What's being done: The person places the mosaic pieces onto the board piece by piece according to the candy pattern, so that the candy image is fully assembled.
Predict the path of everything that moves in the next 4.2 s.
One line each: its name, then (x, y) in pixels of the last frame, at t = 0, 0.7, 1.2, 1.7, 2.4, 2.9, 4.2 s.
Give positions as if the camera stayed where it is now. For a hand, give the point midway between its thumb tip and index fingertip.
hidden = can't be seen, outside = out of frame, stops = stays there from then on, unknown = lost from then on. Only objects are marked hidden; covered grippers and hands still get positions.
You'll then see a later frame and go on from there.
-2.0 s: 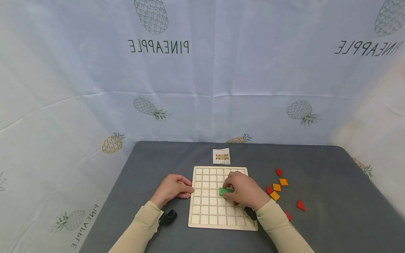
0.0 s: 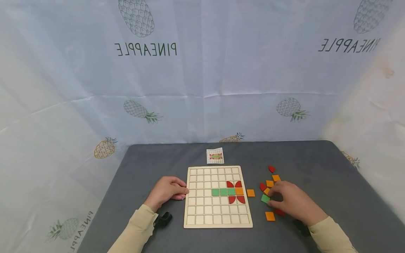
green square tile: (265, 199) (266, 200) (265, 199) (240, 186) (207, 189) stops
right hand: (269, 206) (269, 207) (267, 206) (241, 192) (209, 193) (209, 195) (223, 188)

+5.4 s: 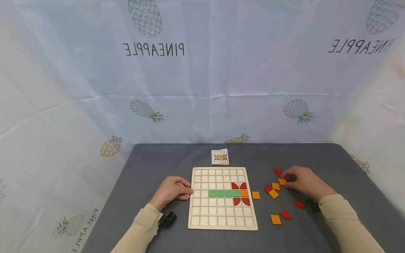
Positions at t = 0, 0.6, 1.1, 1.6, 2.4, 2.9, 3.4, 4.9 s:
orange square tile: (282, 181) (263, 178) (233, 182) (229, 184) stops
orange square tile: (276, 219) (276, 219) (276, 219) (276, 219) (276, 219) (276, 219) (276, 219) (231, 200)
right hand: (285, 186) (264, 182) (234, 185) (229, 188) (228, 189) (253, 189) (276, 218) (233, 205)

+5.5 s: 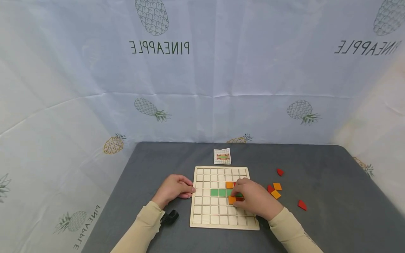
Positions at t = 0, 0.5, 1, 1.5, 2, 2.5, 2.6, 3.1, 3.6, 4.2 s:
orange square tile: (277, 186) (277, 186) (277, 186) (277, 186) (277, 186) (278, 186) (278, 186) (278, 185) (251, 179) (224, 182)
right hand: (234, 206) (233, 206) (233, 205) (262, 187) (281, 187) (281, 189) (281, 189) (282, 189) (254, 184) (225, 186)

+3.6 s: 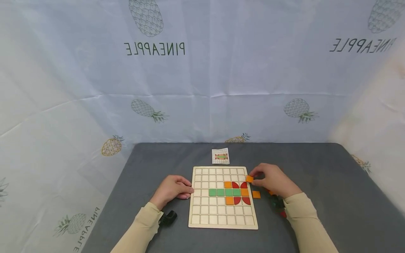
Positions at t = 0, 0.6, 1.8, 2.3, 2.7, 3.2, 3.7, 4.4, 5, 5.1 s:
orange square tile: (249, 179) (222, 182) (220, 185) stops
orange square tile: (272, 193) (272, 193) (272, 193) (272, 193) (274, 192) (275, 193) (267, 192) (227, 194) (222, 200) (222, 200)
right hand: (252, 183) (223, 186) (225, 185) (261, 189) (276, 198) (279, 199) (269, 198) (230, 198) (225, 203) (225, 203)

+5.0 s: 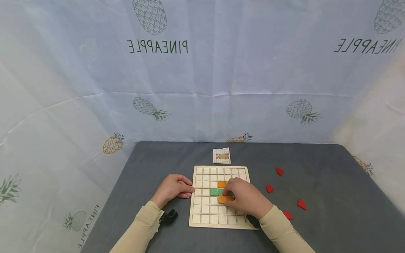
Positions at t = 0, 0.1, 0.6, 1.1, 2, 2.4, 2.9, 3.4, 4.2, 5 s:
red quarter-circle tile: (270, 188) (270, 188) (270, 188) (270, 188) (270, 188) (270, 188) (271, 189) (248, 181) (214, 180) (213, 184)
right hand: (226, 203) (226, 203) (225, 204) (225, 204) (247, 193) (269, 191) (271, 192) (250, 185) (216, 185) (214, 188)

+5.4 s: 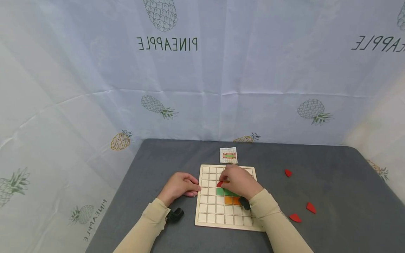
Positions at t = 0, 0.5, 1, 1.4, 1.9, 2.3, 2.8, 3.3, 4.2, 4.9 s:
red quarter-circle tile: (296, 218) (296, 218) (296, 218) (296, 218) (296, 218) (292, 216) (253, 197) (222, 197) stops
right hand: (221, 188) (245, 186) (291, 209) (298, 223) (299, 225) (295, 223) (255, 203) (226, 202) (222, 204) (222, 204)

